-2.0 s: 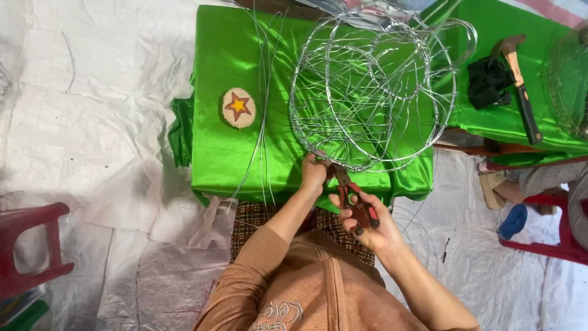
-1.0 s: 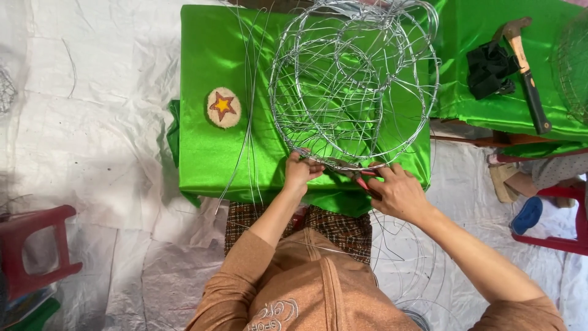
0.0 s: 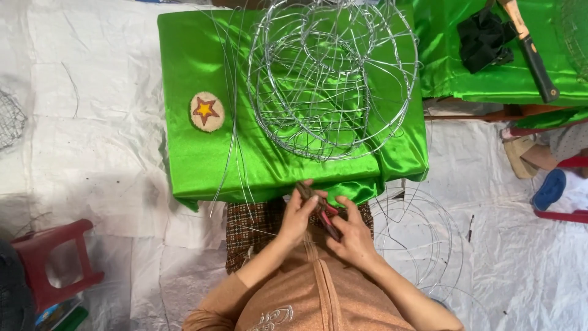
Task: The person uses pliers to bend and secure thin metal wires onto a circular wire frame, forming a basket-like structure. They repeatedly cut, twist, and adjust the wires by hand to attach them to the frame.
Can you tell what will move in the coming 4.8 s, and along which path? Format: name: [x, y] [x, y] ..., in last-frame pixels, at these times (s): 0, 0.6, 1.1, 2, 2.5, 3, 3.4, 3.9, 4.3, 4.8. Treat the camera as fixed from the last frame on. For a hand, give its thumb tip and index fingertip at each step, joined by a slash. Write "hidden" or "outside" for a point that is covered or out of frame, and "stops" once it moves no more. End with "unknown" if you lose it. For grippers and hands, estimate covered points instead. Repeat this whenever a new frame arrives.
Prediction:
red and black pliers: [321, 207] [361, 178] [353, 166] [325, 201] [323, 197] [324, 197] [336, 193] [326, 199] [374, 190] [362, 172]
round wire basket frame: [333, 75] [333, 75] [330, 76] [332, 78] [334, 77] [340, 78] [344, 81] [340, 77] [337, 77] [337, 73]
left hand: [318, 198]/[314, 180] [306, 163]/[302, 152] [310, 157]/[305, 149] [307, 162]/[309, 149] [307, 162]/[311, 150] [314, 167]/[315, 142] [323, 165]/[318, 161] [314, 159]/[319, 149] stops
right hand: [331, 237]/[329, 230] [367, 200]/[373, 197] [371, 188]/[369, 182] [326, 219]/[328, 214] [322, 211]/[324, 206] [324, 202]/[321, 204] [346, 192]/[338, 197] [328, 213]/[322, 208] [379, 216]/[381, 208] [378, 196]/[375, 186]

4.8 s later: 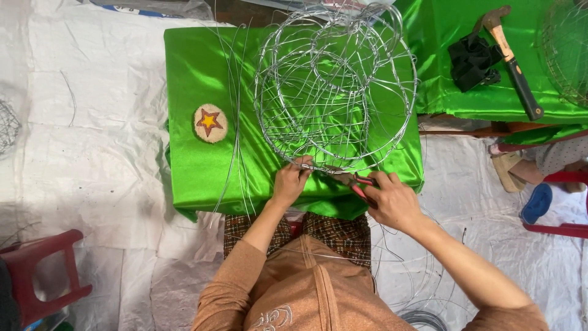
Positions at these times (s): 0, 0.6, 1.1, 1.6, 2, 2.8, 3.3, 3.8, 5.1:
red and black pliers: [358, 183] [334, 205] [331, 205] [334, 204] [324, 207] [331, 207] [340, 190] [343, 215] [337, 199]
right hand: [374, 207]/[371, 197] [343, 228]/[338, 221] [339, 220]/[334, 216] [344, 213]/[337, 209] [319, 227]/[312, 224] [331, 223]/[322, 220] [345, 195]/[333, 189] [338, 249]/[337, 242] [335, 225]/[339, 217]

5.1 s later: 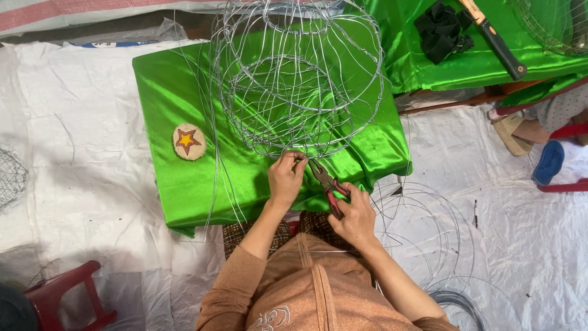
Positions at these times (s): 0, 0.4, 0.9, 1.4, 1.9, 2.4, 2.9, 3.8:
red and black pliers: [330, 187] [329, 186] [341, 179] [346, 174] [344, 195] [346, 197] [346, 216] [352, 216]
left hand: [306, 160]/[304, 157] [306, 159]/[303, 158] [310, 162]/[305, 162] [308, 163]/[302, 164] [302, 165]/[295, 165] [320, 184]/[317, 167] [315, 162]/[317, 159] [311, 157]/[315, 154]
right hand: [333, 212]/[335, 204] [331, 209]/[332, 200] [362, 205]/[365, 200] [374, 198]/[372, 193] [366, 218]/[367, 216] [363, 220]/[359, 220] [357, 251]/[347, 245] [370, 254]/[349, 245]

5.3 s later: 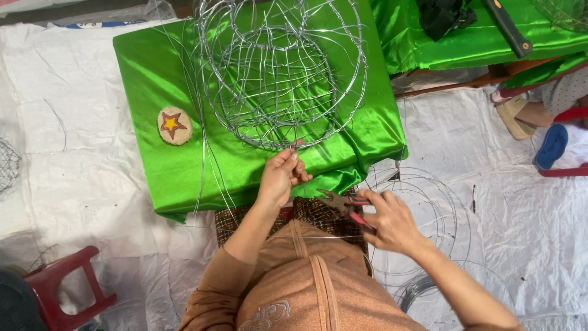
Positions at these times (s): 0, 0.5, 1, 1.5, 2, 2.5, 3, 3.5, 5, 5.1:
red and black pliers: [349, 206] [334, 195] [332, 205] [335, 204] [329, 206] [329, 202] [329, 197] [335, 206] [334, 145] [312, 138]
right hand: [363, 229]/[362, 221] [362, 203]/[358, 193] [360, 227]/[357, 218] [355, 237]/[344, 228] [349, 231]/[338, 229] [336, 225]/[329, 190] [335, 218]/[333, 193] [350, 229]/[348, 224] [314, 159]/[326, 156] [301, 149]/[313, 148]

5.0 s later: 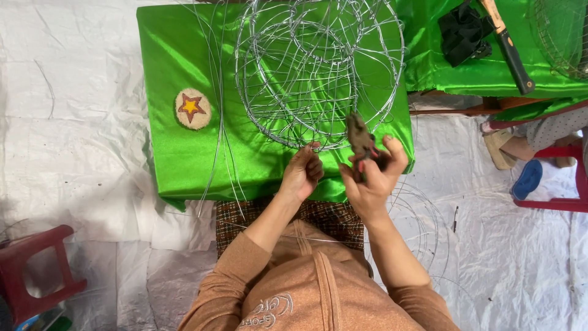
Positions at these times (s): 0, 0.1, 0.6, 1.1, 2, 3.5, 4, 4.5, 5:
red and black pliers: [362, 149] [341, 140] [314, 104] [328, 113] [349, 188] [368, 184] [382, 132] [388, 132] [388, 132]
left hand: [309, 146]/[317, 142] [309, 147]/[317, 143] [315, 154]/[322, 153] [318, 155]/[327, 158] [318, 153]/[322, 142] [315, 166]/[313, 151] [309, 162]/[315, 161] [306, 161]/[312, 164] [289, 162]/[296, 163]
right hand: [340, 161]/[352, 159] [328, 149]/[340, 149] [316, 125]/[329, 127] [323, 136]/[334, 129] [349, 217]/[338, 200] [355, 211]/[353, 203] [360, 155]/[375, 150] [331, 162]/[332, 154] [295, 152]/[297, 151]

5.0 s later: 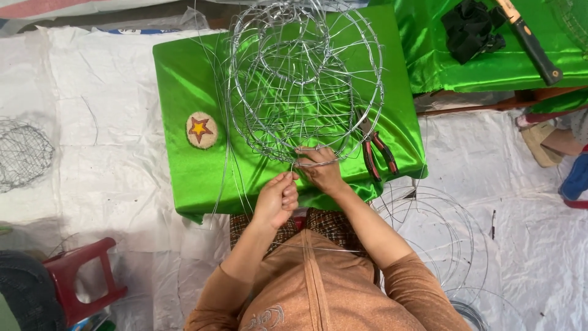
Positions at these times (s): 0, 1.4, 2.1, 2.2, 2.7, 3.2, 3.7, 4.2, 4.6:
round wire basket frame: [306, 80] [313, 72] [318, 71] [317, 73] [318, 68] [318, 67] [319, 69] stops
left hand: [289, 176]/[296, 176] [308, 156]/[306, 157] [312, 163]/[311, 156] [315, 163]/[311, 149] [312, 163]/[310, 157] [307, 158]/[306, 149] [307, 157]/[307, 149] [305, 156]/[306, 150] [299, 158]/[305, 152]
right hand: [297, 165]/[301, 163] [312, 183]/[313, 178] [304, 164]/[309, 160] [304, 164]/[309, 161] [312, 147]/[318, 150] [305, 147]/[315, 149] [307, 146]/[320, 150] [307, 141]/[319, 144] [308, 137]/[320, 142]

